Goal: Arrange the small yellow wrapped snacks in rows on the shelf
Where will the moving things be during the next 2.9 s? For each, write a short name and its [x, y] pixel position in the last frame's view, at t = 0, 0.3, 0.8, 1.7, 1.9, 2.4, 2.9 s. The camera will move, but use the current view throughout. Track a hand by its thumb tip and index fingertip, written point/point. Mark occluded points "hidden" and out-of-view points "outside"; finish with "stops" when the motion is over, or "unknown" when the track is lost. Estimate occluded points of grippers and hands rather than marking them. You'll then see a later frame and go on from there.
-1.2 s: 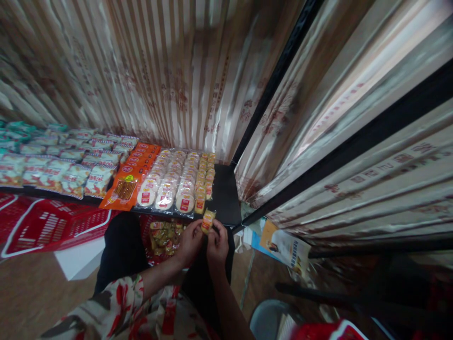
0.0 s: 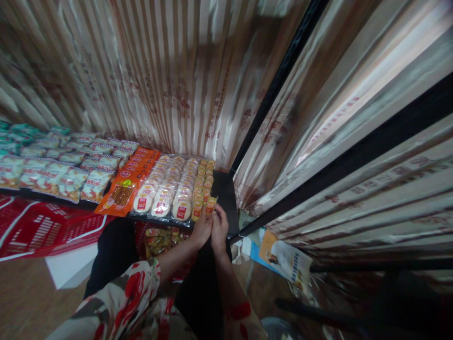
right hand: [215, 212]/[215, 206] [216, 212]/[214, 206] [215, 210]/[213, 205] [217, 202]/[215, 195] [208, 200]/[211, 194] [208, 201]/[211, 195] [212, 211]/[217, 203]

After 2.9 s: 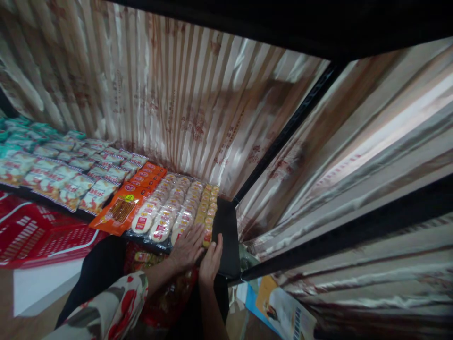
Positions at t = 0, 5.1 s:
left hand: [201, 248]/[207, 233] [158, 288]/[160, 273]
right hand: [214, 243]/[218, 234] [154, 276]/[157, 272]

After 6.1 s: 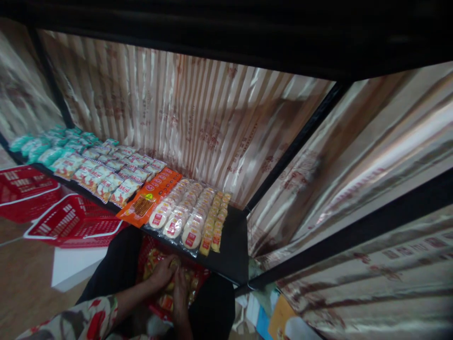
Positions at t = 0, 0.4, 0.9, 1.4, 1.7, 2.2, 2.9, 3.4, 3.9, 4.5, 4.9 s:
small yellow wrapped snack: hidden [173, 272] [171, 274] [174, 275] [174, 275] [173, 273] [173, 277] [174, 277] [174, 280] [195, 276] [206, 274]
right hand: [177, 270]/[174, 266] [172, 273]/[174, 266] [171, 278]/[175, 266] [174, 285]/[179, 268] [173, 285]/[177, 269] [172, 281]/[176, 267] [172, 288]/[177, 273] [171, 291]/[176, 273] [169, 295]/[177, 273] [197, 281]/[200, 273] [208, 279]/[209, 274]

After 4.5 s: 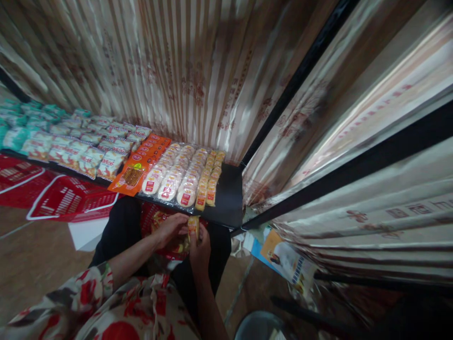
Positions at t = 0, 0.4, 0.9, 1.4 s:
small yellow wrapped snack: [193, 228] [204, 225] [214, 221] [222, 211]
right hand: [195, 231]/[199, 224] [205, 229]/[207, 224] [215, 227]/[218, 221] [223, 219]/[226, 214]

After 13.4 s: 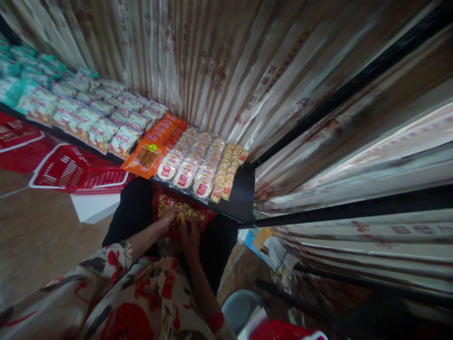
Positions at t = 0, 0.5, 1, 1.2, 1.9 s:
right hand: [185, 224]/[185, 218] [181, 225]/[183, 220] [180, 227]/[184, 219] [180, 229]/[183, 218] [179, 231]/[183, 219]

